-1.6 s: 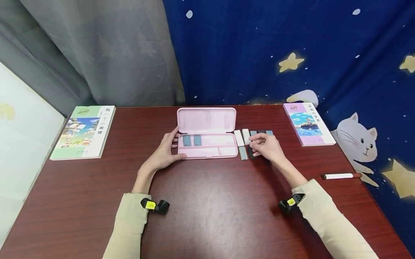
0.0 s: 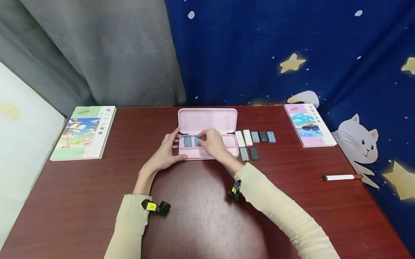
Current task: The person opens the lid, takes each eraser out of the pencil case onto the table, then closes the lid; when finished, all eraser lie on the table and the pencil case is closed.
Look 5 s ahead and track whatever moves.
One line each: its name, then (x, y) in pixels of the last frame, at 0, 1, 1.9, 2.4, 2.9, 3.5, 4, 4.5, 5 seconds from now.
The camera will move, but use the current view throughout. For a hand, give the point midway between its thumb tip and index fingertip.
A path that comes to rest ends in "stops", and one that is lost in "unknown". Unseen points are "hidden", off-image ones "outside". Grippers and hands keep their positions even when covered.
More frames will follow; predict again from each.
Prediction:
blue-grey eraser: (198, 141) (197, 141) (195, 139) (201, 138) (202, 139) (205, 142) (210, 144) (215, 147) (228, 147)
right hand: (195, 139) (192, 141) (192, 136) (197, 134) (199, 135) (202, 138) (207, 141) (213, 142) (226, 142)

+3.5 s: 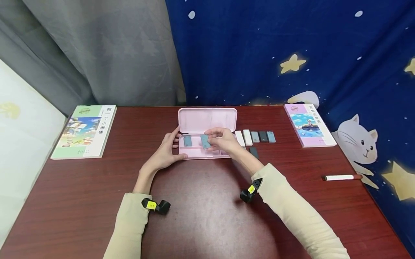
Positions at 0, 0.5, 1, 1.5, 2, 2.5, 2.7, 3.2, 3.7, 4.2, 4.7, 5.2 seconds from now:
blue-grey eraser: (206, 142) (211, 144) (215, 147) (228, 147) (248, 145) (259, 147) (262, 149) stops
right hand: (203, 138) (208, 141) (213, 142) (226, 142) (247, 141) (259, 143) (261, 144) (262, 147) (261, 147) (263, 147) (261, 142) (247, 138)

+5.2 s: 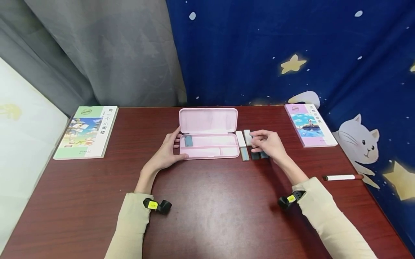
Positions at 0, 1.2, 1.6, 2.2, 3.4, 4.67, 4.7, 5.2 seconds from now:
blue-grey eraser: (189, 141) (189, 141) (189, 141) (189, 141) (185, 139) (192, 138) (192, 138) (198, 140)
right hand: (248, 138) (203, 135) (192, 136) (185, 139) (182, 138) (188, 135) (188, 135) (194, 137)

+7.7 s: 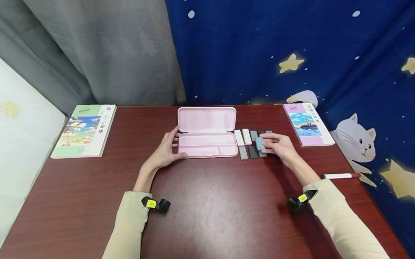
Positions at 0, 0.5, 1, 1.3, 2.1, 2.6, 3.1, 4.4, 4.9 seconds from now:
pink pencil case: (207, 133) (207, 133) (207, 133) (207, 133) (207, 133) (207, 133) (207, 133) (208, 136) (209, 142)
blue-grey eraser: (260, 143) (271, 149) stops
right hand: (259, 139) (269, 144) (269, 145) (269, 146) (269, 146) (272, 138) (242, 130) (232, 131) (230, 133)

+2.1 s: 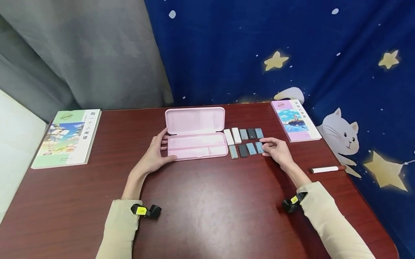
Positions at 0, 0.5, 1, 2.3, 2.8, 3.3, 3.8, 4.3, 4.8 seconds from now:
pink pencil case: (196, 135) (196, 135) (196, 135) (198, 137) (198, 143) (198, 144) stops
left hand: (168, 143) (167, 143) (163, 139) (164, 136) (163, 140) (163, 141) (162, 139) (171, 143) (175, 142)
right hand: (258, 144) (261, 136) (232, 130) (221, 130) (219, 133) (220, 132) (214, 134) (213, 137) (200, 148)

